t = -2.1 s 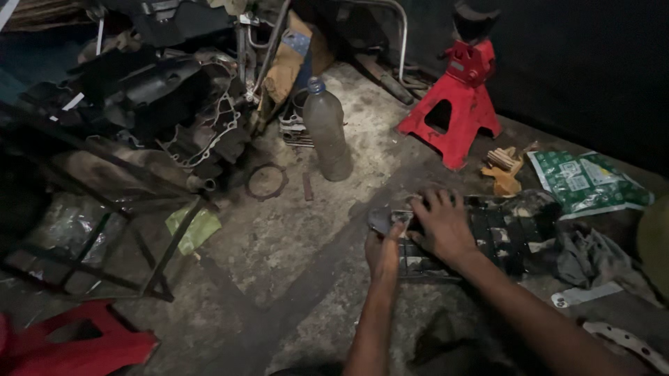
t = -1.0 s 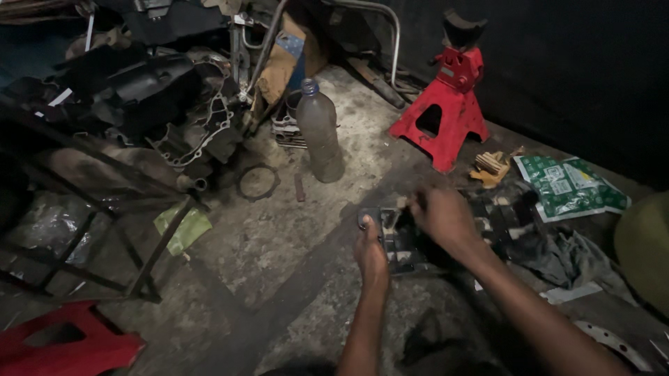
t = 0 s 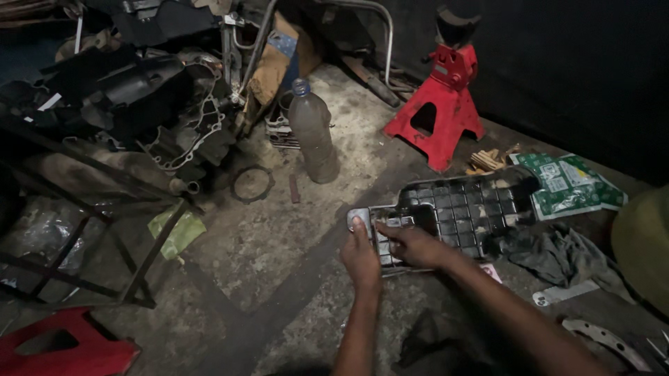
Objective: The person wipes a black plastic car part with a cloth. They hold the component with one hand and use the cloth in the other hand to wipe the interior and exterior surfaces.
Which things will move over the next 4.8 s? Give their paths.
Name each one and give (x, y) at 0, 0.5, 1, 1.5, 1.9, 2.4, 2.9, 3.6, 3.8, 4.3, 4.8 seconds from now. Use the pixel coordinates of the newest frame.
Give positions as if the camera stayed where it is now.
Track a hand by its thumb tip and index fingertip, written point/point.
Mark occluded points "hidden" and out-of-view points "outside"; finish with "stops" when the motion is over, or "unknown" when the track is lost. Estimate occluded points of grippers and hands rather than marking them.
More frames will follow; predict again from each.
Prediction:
right hand: (393, 249)/(376, 222) (403, 250)/(389, 221) (387, 265)/(383, 217) (387, 247)/(377, 220) (376, 251)/(374, 231) (385, 240)/(384, 222) (381, 245)/(376, 216) (388, 250)/(378, 225) (391, 238)/(380, 219) (387, 243)/(378, 220) (378, 246)/(377, 213)

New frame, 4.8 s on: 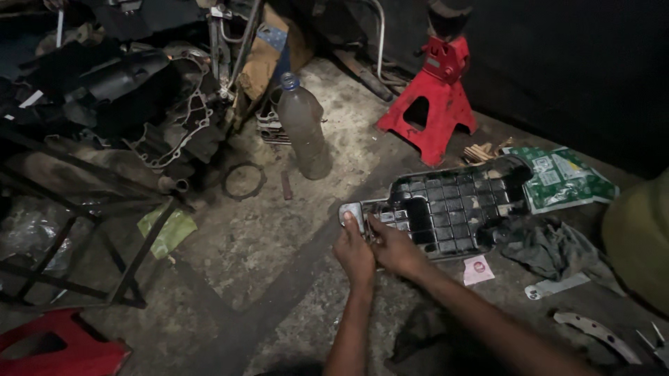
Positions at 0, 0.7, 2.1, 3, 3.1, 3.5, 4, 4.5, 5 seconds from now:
black ribbed plastic car part: (439, 214) (441, 213) (461, 231) (462, 231) (461, 231) (456, 231) (459, 228) (462, 228) (456, 226)
left hand: (348, 215)/(366, 224) (348, 213)/(367, 223) (366, 214)/(378, 243) (366, 211)/(375, 231) (365, 214)/(380, 242) (362, 212)/(372, 228) (362, 212)/(373, 224) (366, 213)/(377, 236) (363, 213)/(372, 224)
right hand: (372, 243)/(370, 210) (374, 242)/(367, 221) (393, 226)/(394, 212) (394, 210)/(395, 202) (396, 221)/(391, 200) (396, 212)/(388, 204) (397, 220)/(391, 208) (395, 230)/(414, 184) (394, 238)/(391, 201)

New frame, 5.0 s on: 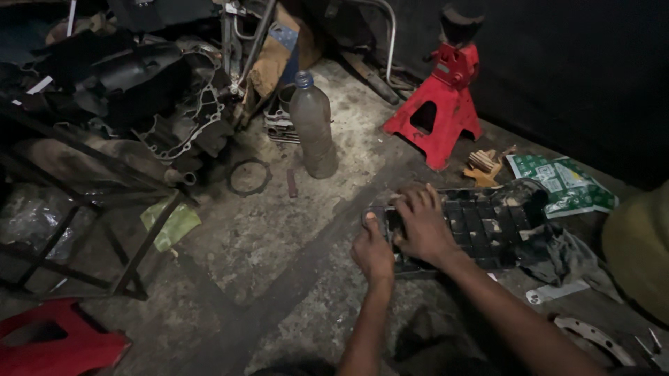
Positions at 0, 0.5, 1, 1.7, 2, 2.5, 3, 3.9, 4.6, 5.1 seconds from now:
black ribbed plastic car part: (462, 230) (463, 229) (462, 232) (460, 230) (462, 231) (463, 229) (438, 208) (447, 218) (446, 212) (443, 212)
left hand: (370, 213)/(377, 225) (371, 213)/(382, 232) (372, 213)/(380, 231) (370, 214)/(381, 237) (372, 213)/(382, 234) (373, 213)/(381, 238) (349, 211)/(362, 220) (354, 213)/(367, 226) (355, 210)/(365, 218) (356, 210)/(366, 220)
right hand: (399, 239)/(398, 202) (403, 219)/(402, 201) (416, 225)/(403, 205) (412, 219)/(403, 204) (407, 220)/(406, 207) (403, 225)/(402, 201) (411, 244)/(381, 227) (395, 245)/(385, 235) (406, 251)/(381, 234) (413, 249)/(387, 236)

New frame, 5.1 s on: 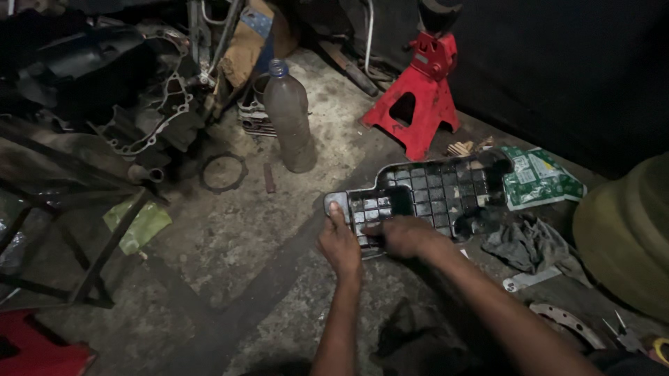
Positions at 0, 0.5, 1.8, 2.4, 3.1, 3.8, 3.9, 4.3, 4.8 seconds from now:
black ribbed plastic car part: (422, 205) (423, 204) (430, 208) (426, 204) (427, 202) (428, 202) (430, 204) (437, 210) (438, 211)
left hand: (335, 205)/(345, 215) (335, 205)/(343, 214) (337, 206)/(346, 221) (337, 207)/(345, 224) (336, 208)/(345, 225) (333, 215)/(343, 223) (336, 213)/(344, 224) (346, 216)/(341, 202) (346, 202)/(349, 206)
right hand: (393, 243)/(367, 231) (398, 234)/(397, 230) (389, 238)/(386, 231) (399, 247)/(370, 228) (399, 245)/(397, 239) (390, 246)/(378, 236) (386, 246)/(361, 239) (402, 254)/(373, 250) (385, 252)/(363, 243)

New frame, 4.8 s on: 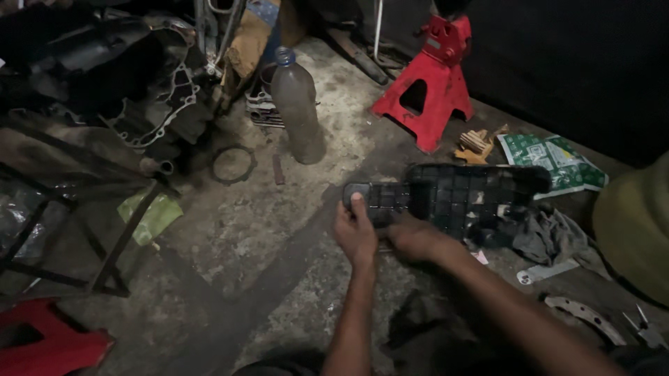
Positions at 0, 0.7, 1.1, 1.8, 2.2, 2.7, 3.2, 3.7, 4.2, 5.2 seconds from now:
black ribbed plastic car part: (450, 205) (429, 195) (426, 196) (432, 198) (426, 195) (423, 205) (420, 205) (422, 208) (406, 210) (409, 204)
left hand: (356, 196)/(359, 200) (328, 210)/(345, 211) (329, 209)/(343, 209) (331, 210)/(345, 214) (327, 206)/(338, 206) (341, 197)/(343, 195) (332, 194)/(338, 197) (365, 214)/(351, 193) (348, 210)/(337, 200) (351, 210)/(339, 201)
right hand: (396, 245)/(373, 237) (400, 244)/(377, 243) (397, 247)/(374, 234) (397, 253)/(383, 245) (408, 249)/(383, 239) (445, 363)/(417, 339) (450, 221)/(458, 186) (454, 231)/(448, 185) (446, 227)/(436, 188) (435, 223)/(438, 188)

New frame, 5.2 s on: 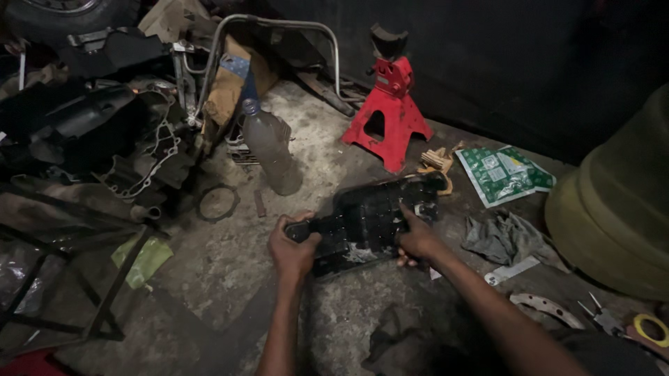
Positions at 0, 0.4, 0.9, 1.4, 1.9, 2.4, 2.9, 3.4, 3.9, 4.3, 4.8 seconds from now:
right hand: (400, 239)/(401, 205) (405, 235)/(399, 204) (403, 235)/(402, 217) (408, 240)/(400, 223) (407, 240)/(394, 220) (401, 246)/(387, 220) (425, 230)/(421, 224) (424, 234)/(418, 210) (420, 235)/(415, 217) (422, 221)/(416, 208) (418, 237)/(409, 222)

